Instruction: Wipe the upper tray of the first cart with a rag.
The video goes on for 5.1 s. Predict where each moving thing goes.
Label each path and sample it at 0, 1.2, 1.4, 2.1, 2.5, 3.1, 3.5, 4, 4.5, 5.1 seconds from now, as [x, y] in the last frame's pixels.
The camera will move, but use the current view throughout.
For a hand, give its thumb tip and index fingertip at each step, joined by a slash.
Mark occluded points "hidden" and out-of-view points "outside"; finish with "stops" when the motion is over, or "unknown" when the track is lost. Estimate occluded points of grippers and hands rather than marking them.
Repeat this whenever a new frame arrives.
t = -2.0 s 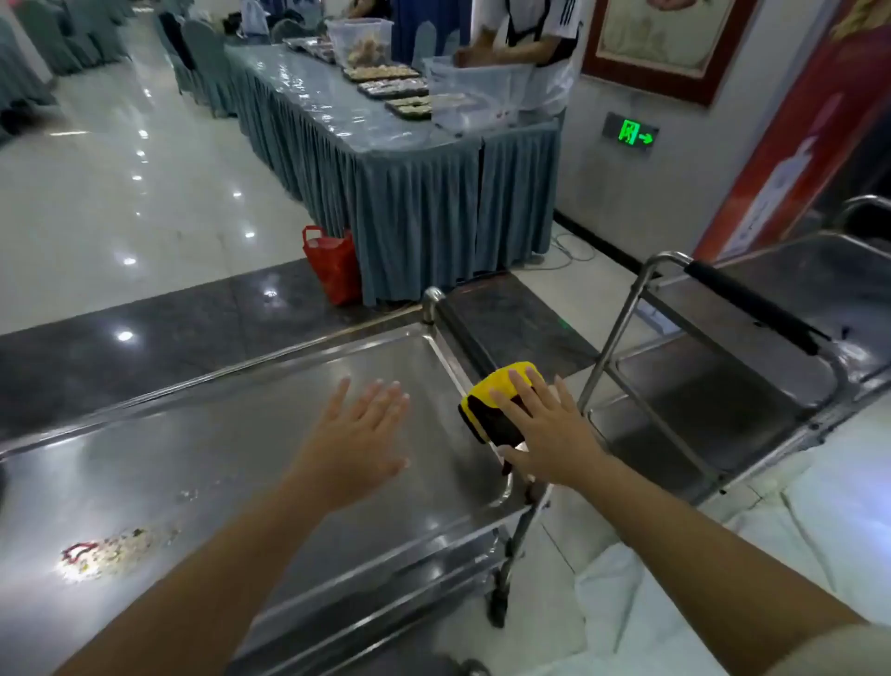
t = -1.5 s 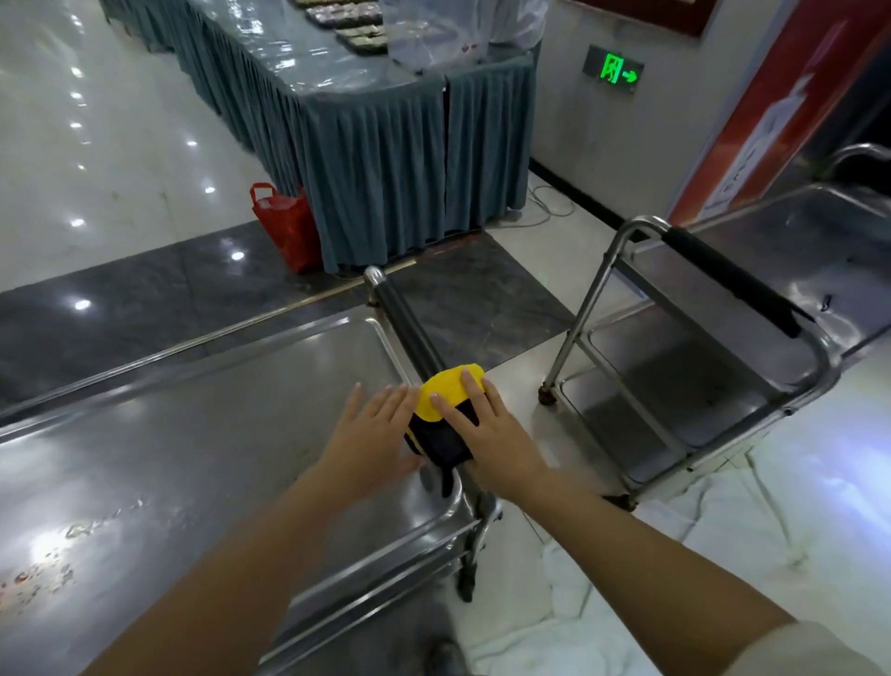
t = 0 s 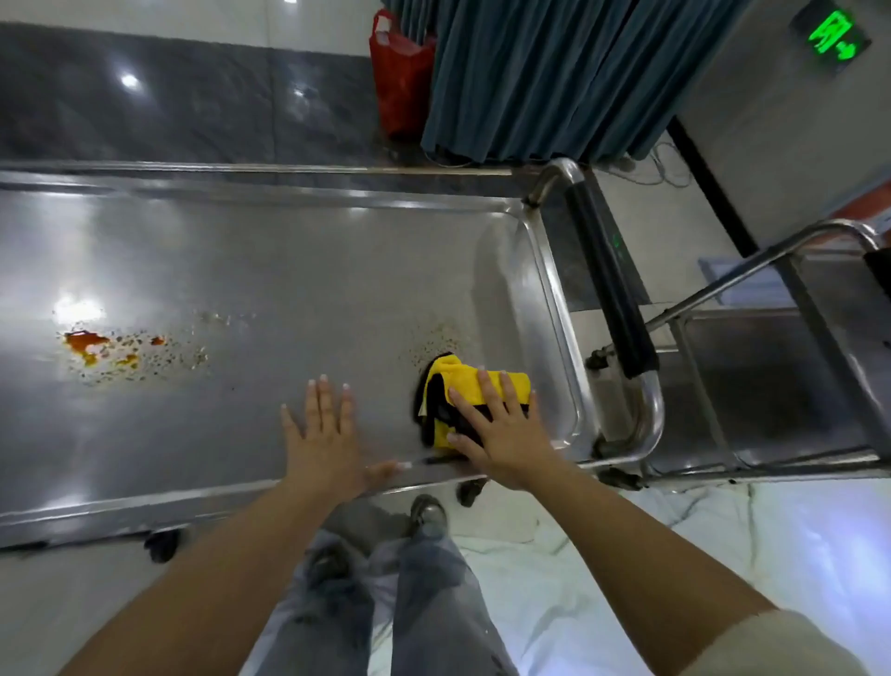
yellow and black rag: [471, 404] [441, 226] [449, 259] [418, 360] [422, 394] [418, 315] [429, 328] [356, 183] [382, 271] [338, 312]
left hand: [404, 457]/[340, 384] [403, 459]/[335, 378] [407, 456]/[338, 376] [358, 458]/[329, 409] [351, 437]/[335, 393] [362, 383]/[344, 352] [371, 378]/[350, 349] [374, 378]/[348, 342] [370, 374]/[350, 347] [196, 416]/[105, 399]
right hand: [455, 430]/[455, 383] [428, 251]/[422, 218] [436, 288]/[430, 252] [415, 394]/[398, 353] [421, 438]/[406, 392] [421, 350]/[406, 313] [432, 359]/[414, 327] [346, 211]/[339, 179] [377, 311]/[367, 271] [322, 348]/[318, 301]

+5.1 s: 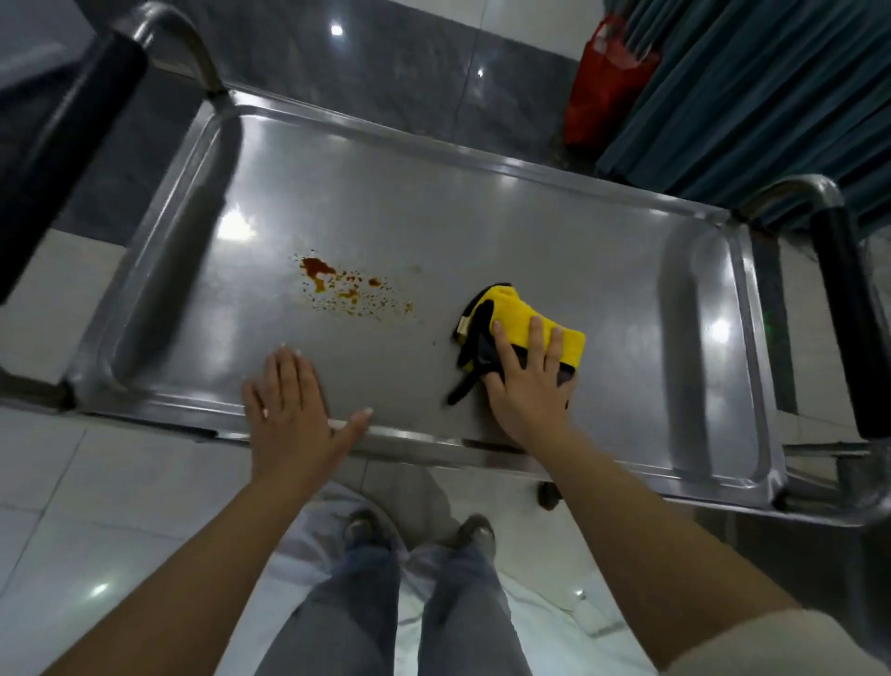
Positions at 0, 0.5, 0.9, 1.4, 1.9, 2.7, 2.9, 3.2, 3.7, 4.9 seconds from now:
yellow and black rag: [519, 343] [463, 394] [454, 256] [452, 183] [445, 303] [410, 397] [401, 380] [386, 260] [369, 322] [322, 347]
left hand: [366, 404]/[293, 354] [371, 398]/[266, 346] [371, 398]/[271, 346] [371, 401]/[271, 348] [368, 401]/[267, 347] [245, 360]/[204, 294] [236, 362]/[199, 302] [229, 355]/[202, 305] [222, 352]/[197, 307] [210, 341]/[193, 299]
right hand: [487, 372]/[500, 323] [448, 435]/[444, 383] [443, 292]/[436, 247] [446, 216]/[432, 177] [431, 347]/[426, 297] [378, 425]/[388, 371] [364, 395]/[378, 347] [349, 266]/[371, 230] [340, 366]/[334, 306] [283, 384]/[301, 321]

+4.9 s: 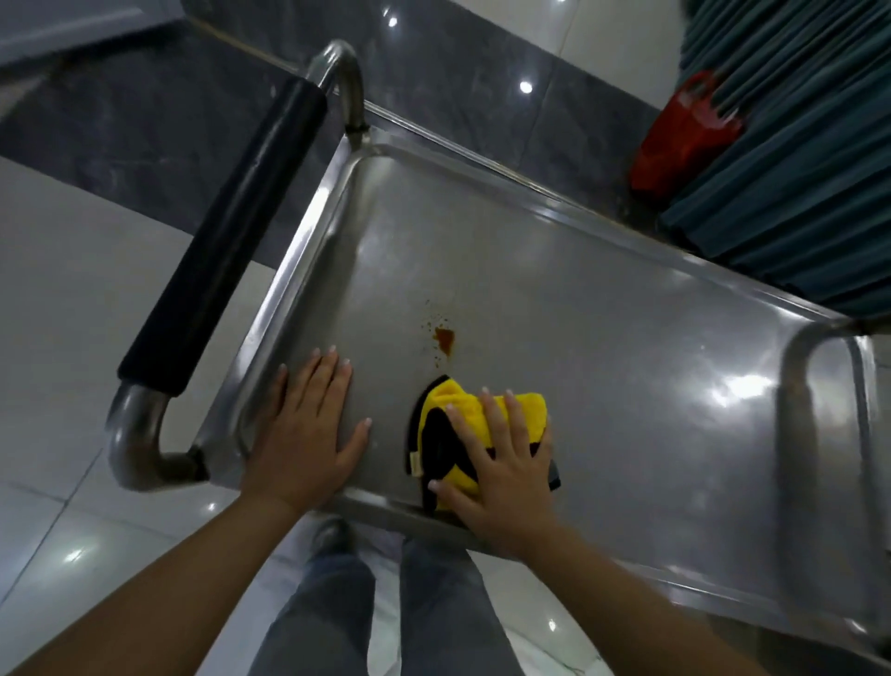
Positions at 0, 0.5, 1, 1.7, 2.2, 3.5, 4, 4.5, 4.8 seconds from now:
yellow and black rag: [479, 440] [458, 401] [437, 270] [420, 280] [391, 181] [402, 405] [401, 336] [438, 396] [503, 438]
left hand: [365, 419]/[342, 363] [341, 395]/[319, 343] [336, 393]/[312, 344] [327, 372]/[304, 324] [317, 369]/[286, 315] [302, 431]/[273, 355] [317, 454]/[274, 354] [302, 437]/[291, 345] [305, 429]/[293, 342]
right hand: [435, 475]/[455, 406] [416, 423]/[438, 362] [404, 297]/[414, 241] [385, 304]/[398, 250] [355, 197]/[369, 150] [365, 430]/[379, 374] [353, 342]/[384, 291] [399, 415]/[421, 362] [452, 443]/[496, 398]

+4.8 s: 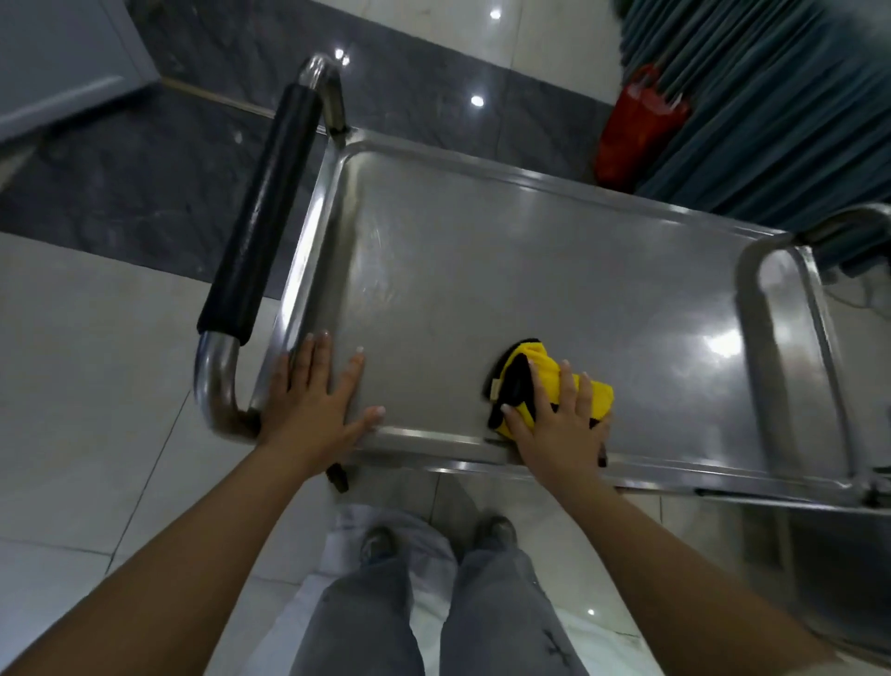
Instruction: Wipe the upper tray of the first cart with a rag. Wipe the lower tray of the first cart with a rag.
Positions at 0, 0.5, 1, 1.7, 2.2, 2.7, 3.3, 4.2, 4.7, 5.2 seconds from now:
yellow and black rag: [547, 394] [606, 406] [705, 443] [803, 489] [796, 518] [778, 515] [768, 517] [637, 521] [633, 490] [598, 474]
left hand: [384, 407]/[355, 339] [494, 408]/[458, 353] [609, 430]/[589, 381] [653, 471]/[626, 421] [634, 487]/[614, 435] [616, 482]/[600, 430] [634, 482]/[609, 440] [568, 516]/[562, 470] [542, 487]/[532, 442] [537, 486]/[529, 444]
right hand: [505, 405]/[533, 363] [574, 420]/[595, 375] [666, 450]/[694, 411] [773, 498]/[789, 459] [764, 524]/[784, 491] [745, 516]/[770, 487] [721, 521]/[766, 484] [619, 523]/[634, 504] [615, 494]/[633, 467] [584, 479]/[591, 448]

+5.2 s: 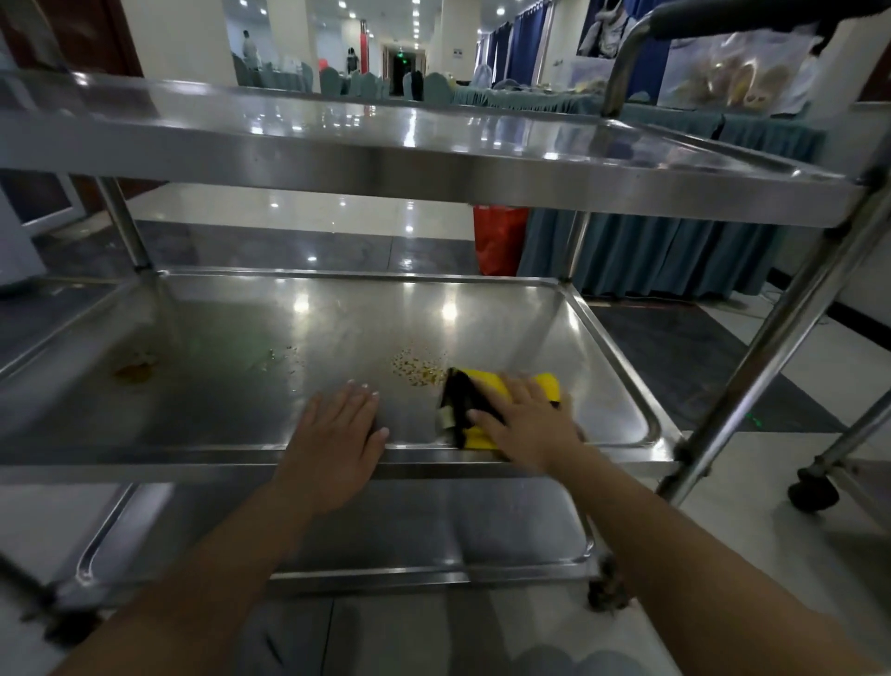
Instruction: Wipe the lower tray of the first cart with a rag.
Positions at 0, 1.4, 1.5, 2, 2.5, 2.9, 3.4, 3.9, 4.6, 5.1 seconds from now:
yellow and black rag: [498, 407] [366, 405] [418, 401] [449, 396] [522, 392] [576, 389] [437, 407] [454, 398] [240, 408] [230, 410]
left hand: [383, 426]/[376, 387] [286, 441]/[243, 391] [289, 442]/[244, 391] [292, 441]/[240, 399] [323, 445]/[257, 408] [398, 458]/[328, 411] [349, 455]/[318, 426] [231, 456]/[185, 410] [114, 446]/[75, 401] [71, 439]/[50, 384]
right hand: [473, 411]/[476, 375] [323, 422]/[333, 373] [381, 414]/[392, 368] [398, 403]/[414, 364] [488, 395]/[493, 359] [545, 397]/[549, 363] [397, 425]/[402, 377] [399, 398]/[428, 363] [188, 425]/[223, 380] [192, 422]/[219, 383]

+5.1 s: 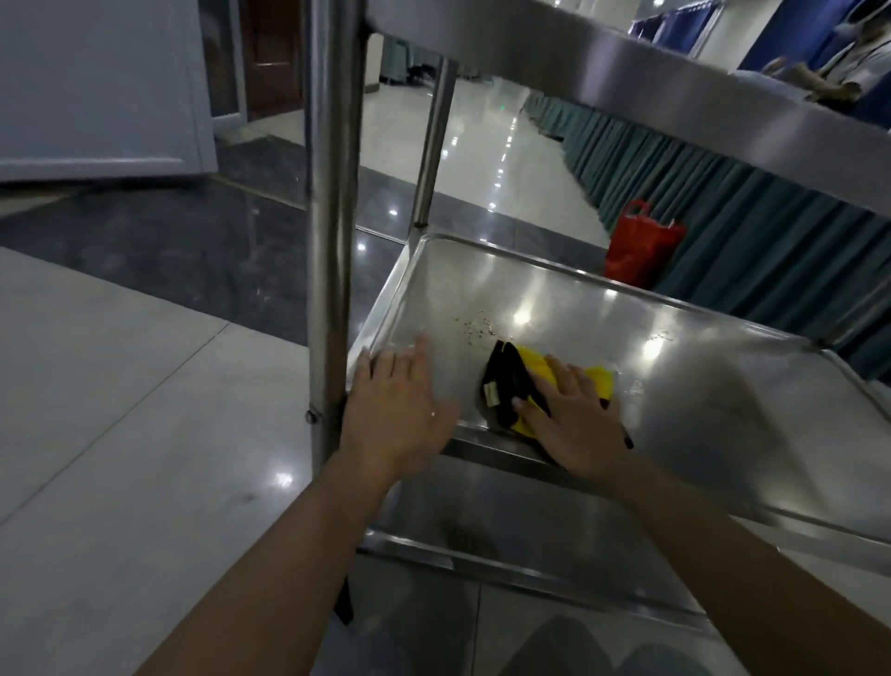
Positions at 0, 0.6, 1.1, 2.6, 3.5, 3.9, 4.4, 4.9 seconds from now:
yellow and black rag: [546, 393] [542, 376] [525, 355] outside [805, 491] outside hidden hidden
left hand: [448, 387]/[420, 325] [441, 368]/[397, 329] [405, 360]/[384, 362] [722, 453]/[680, 423] [742, 496]/[680, 470] outside/[819, 496] unknown
right hand: [516, 396]/[524, 360] [512, 379]/[523, 343] [496, 361]/[502, 325] [870, 473]/[873, 442] [809, 520]/[774, 462] outside unknown

